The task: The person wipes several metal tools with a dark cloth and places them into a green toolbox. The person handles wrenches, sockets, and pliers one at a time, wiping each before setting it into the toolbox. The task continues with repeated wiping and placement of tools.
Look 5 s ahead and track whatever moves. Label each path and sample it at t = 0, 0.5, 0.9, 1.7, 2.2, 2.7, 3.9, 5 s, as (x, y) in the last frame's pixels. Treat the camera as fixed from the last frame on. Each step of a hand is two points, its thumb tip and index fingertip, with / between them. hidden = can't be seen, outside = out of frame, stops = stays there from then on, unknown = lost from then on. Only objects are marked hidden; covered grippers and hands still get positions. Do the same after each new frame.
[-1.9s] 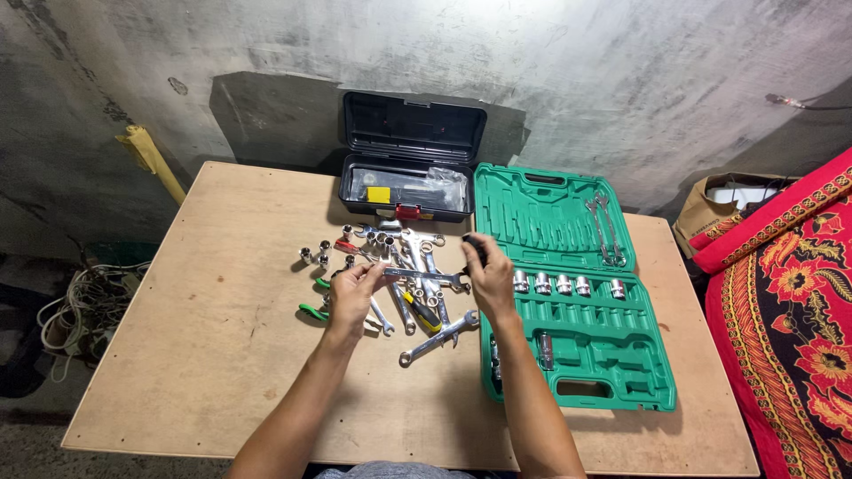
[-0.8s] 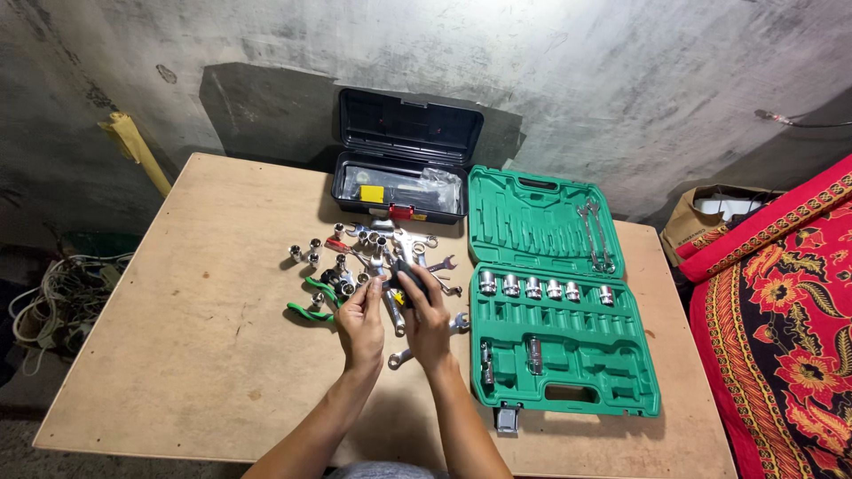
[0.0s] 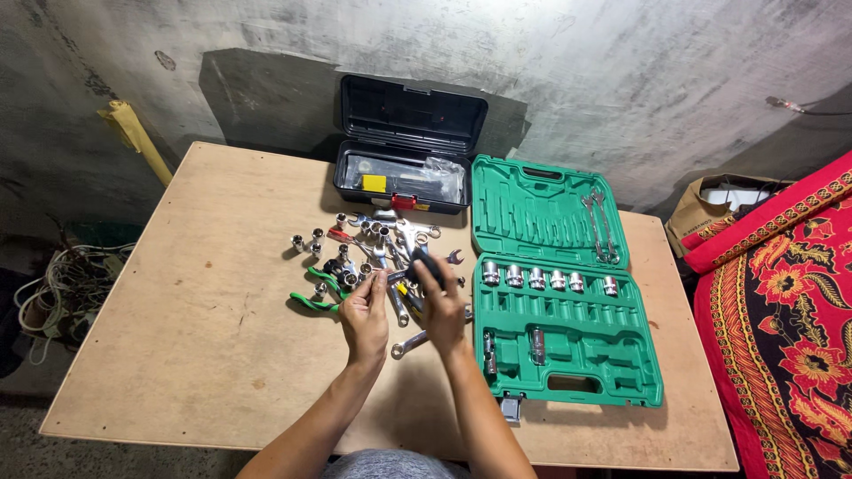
silver combination wrench: (413, 270) (410, 261) (410, 259) stops
dark wiping cloth: (426, 267) (452, 247) (478, 245) (486, 234) (456, 246) (411, 262) (460, 236) (482, 231)
left hand: (383, 276)/(388, 266) (376, 269)/(382, 259) (371, 266)/(378, 257) (372, 267)/(376, 257) (375, 268)/(380, 257) (378, 267)/(382, 256) (377, 262)/(379, 250) (367, 262)/(373, 251)
right hand: (428, 284)/(417, 261) (446, 273)/(452, 241) (472, 252)/(471, 230) (483, 245)/(491, 219) (457, 257)/(450, 238) (420, 277)/(409, 256) (451, 249)/(447, 231) (476, 242)/(477, 221)

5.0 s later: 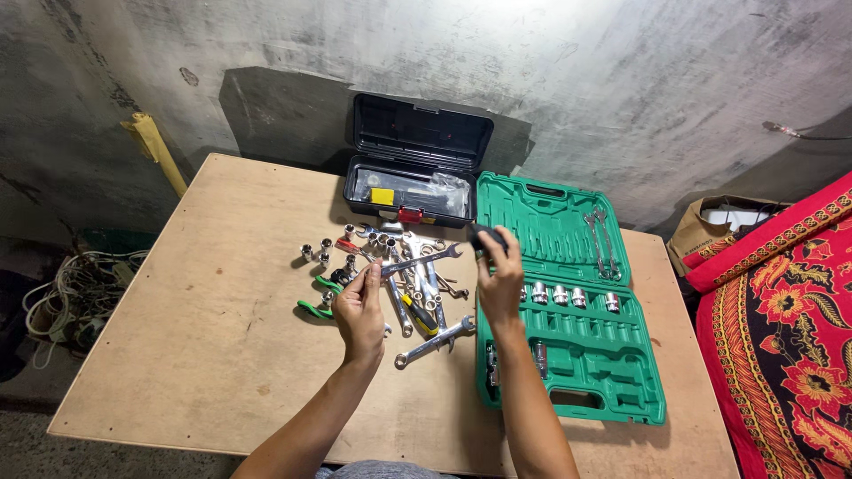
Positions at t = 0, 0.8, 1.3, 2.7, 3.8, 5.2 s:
dark wiping cloth: (486, 241) (490, 231) (463, 238) (479, 238) (418, 258) (441, 256)
right hand: (480, 251)/(481, 230) (487, 247)/(492, 225) (462, 250)/(461, 227) (478, 244)/(479, 223) (422, 274)/(410, 257) (433, 262)/(427, 247)

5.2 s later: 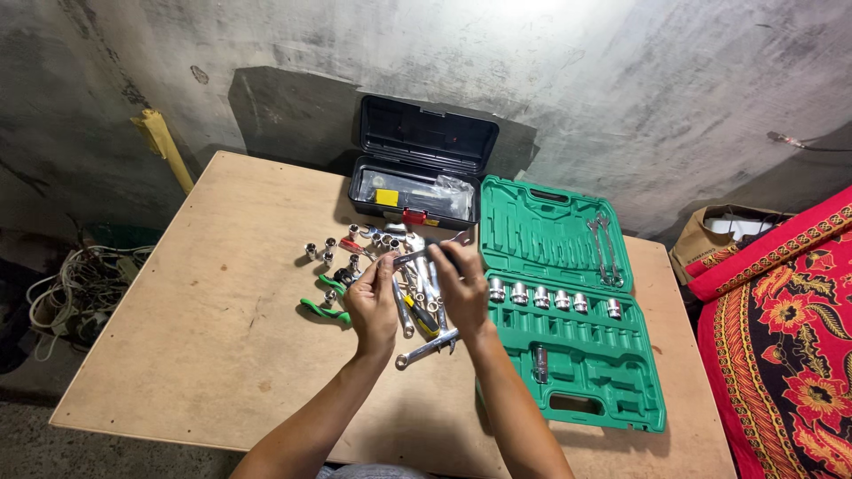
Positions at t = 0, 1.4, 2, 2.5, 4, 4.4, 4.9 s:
dark wiping cloth: (446, 257) (454, 252) (444, 256) (425, 257) (430, 258) (477, 235) (480, 238)
right hand: (438, 263)/(433, 248) (454, 264)/(445, 245) (444, 266)/(438, 243) (435, 277)/(431, 254) (433, 272)/(425, 251) (471, 256)/(474, 227) (478, 248)/(478, 224)

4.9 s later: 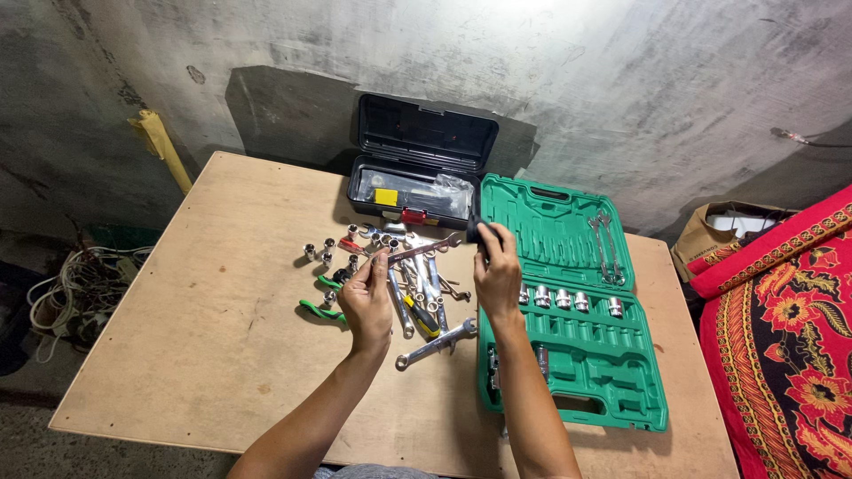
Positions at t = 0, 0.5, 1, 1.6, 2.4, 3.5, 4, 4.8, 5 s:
silver combination wrench: (419, 250) (425, 252) (428, 253) (425, 253) (429, 261) (427, 249) (437, 258) (466, 275) (462, 276)
dark wiping cloth: (481, 237) (457, 239) (421, 263) (443, 254) (444, 254) (491, 239) (490, 248) stops
left hand: (384, 259)/(386, 251) (391, 259)/(394, 248) (394, 259)/(396, 246) (393, 262)/(394, 250) (414, 276)/(415, 259) (388, 257)/(395, 247) (393, 267)/(403, 264) (443, 305)/(457, 291) (441, 303)/(457, 286)
right hand: (478, 247)/(479, 223) (455, 255)/(454, 234) (428, 275)/(421, 255) (447, 272)/(443, 242) (460, 271)/(451, 244) (487, 252)/(493, 221) (492, 257)/(492, 233) (492, 251)/(489, 243) (488, 255)/(490, 246)

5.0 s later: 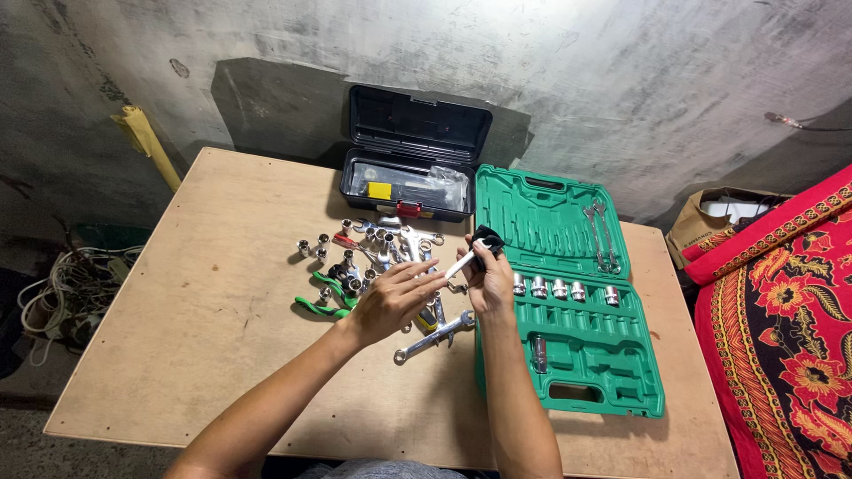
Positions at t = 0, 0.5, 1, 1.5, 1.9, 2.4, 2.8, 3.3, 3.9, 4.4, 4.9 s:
silver combination wrench: (455, 267) (441, 268) (438, 265) (438, 261) (434, 265) stops
dark wiping cloth: (486, 245) (485, 252) (435, 265) (485, 248) (482, 250) (444, 264) (505, 249) (494, 249) (468, 251) (433, 265) (479, 249)
left hand: (434, 295)/(449, 278) (408, 272)/(426, 272) (413, 277)/(424, 269) (408, 276)/(418, 266) (401, 279)/(415, 271) (401, 276)/(412, 270) stops
right hand: (481, 246)/(483, 236) (476, 252)/(480, 244) (443, 279)/(434, 259) (489, 257)/(493, 235) (485, 259)/(482, 238) (447, 279)/(439, 259) (498, 256)/(503, 233) (494, 265)/(487, 241) (470, 263)/(463, 246) (433, 280)/(427, 262) (475, 255)/(480, 233)

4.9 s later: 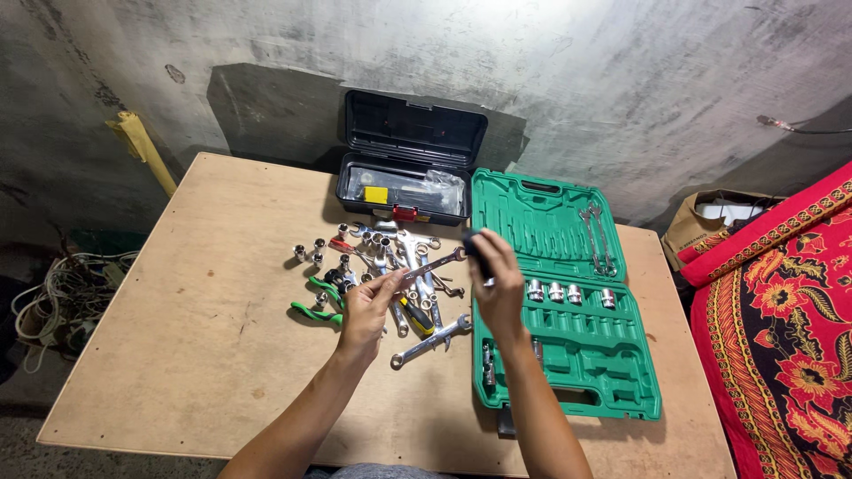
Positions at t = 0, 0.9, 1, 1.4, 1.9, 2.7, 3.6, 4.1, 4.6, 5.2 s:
dark wiping cloth: (477, 253) (436, 267) (464, 250) (436, 266) (491, 241) (462, 246) (434, 262) (469, 247) (498, 240) (485, 249)
right hand: (472, 259)/(477, 238) (444, 279)/(434, 263) (469, 264)/(460, 245) (440, 279)/(435, 264) (490, 252)/(491, 229) (460, 260)/(456, 243) (444, 282)/(435, 263) (469, 259)/(473, 239) (502, 248)/(504, 224) (488, 260)/(483, 234)

